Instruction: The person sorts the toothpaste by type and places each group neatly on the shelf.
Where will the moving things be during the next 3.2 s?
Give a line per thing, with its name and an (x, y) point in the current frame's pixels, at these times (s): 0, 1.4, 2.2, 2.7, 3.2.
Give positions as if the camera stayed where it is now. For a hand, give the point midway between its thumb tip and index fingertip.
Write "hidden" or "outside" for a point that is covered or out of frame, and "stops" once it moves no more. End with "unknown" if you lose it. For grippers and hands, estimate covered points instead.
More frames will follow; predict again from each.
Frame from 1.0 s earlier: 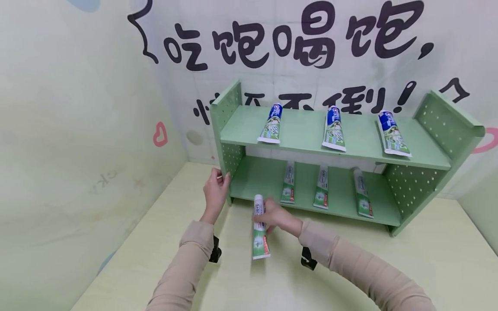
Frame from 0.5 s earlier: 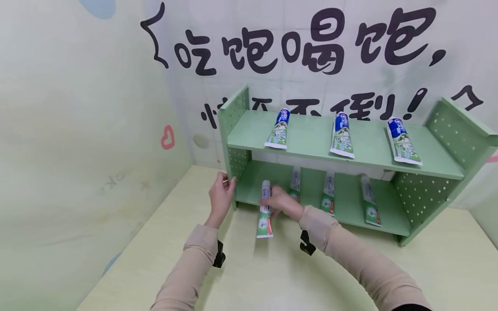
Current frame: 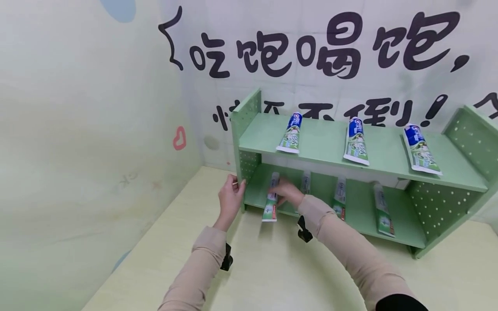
green and white toothpaste tube: (272, 198) (271, 188) (274, 184) stops
right hand: (263, 186) (263, 181) (273, 183) (284, 192) (303, 202)

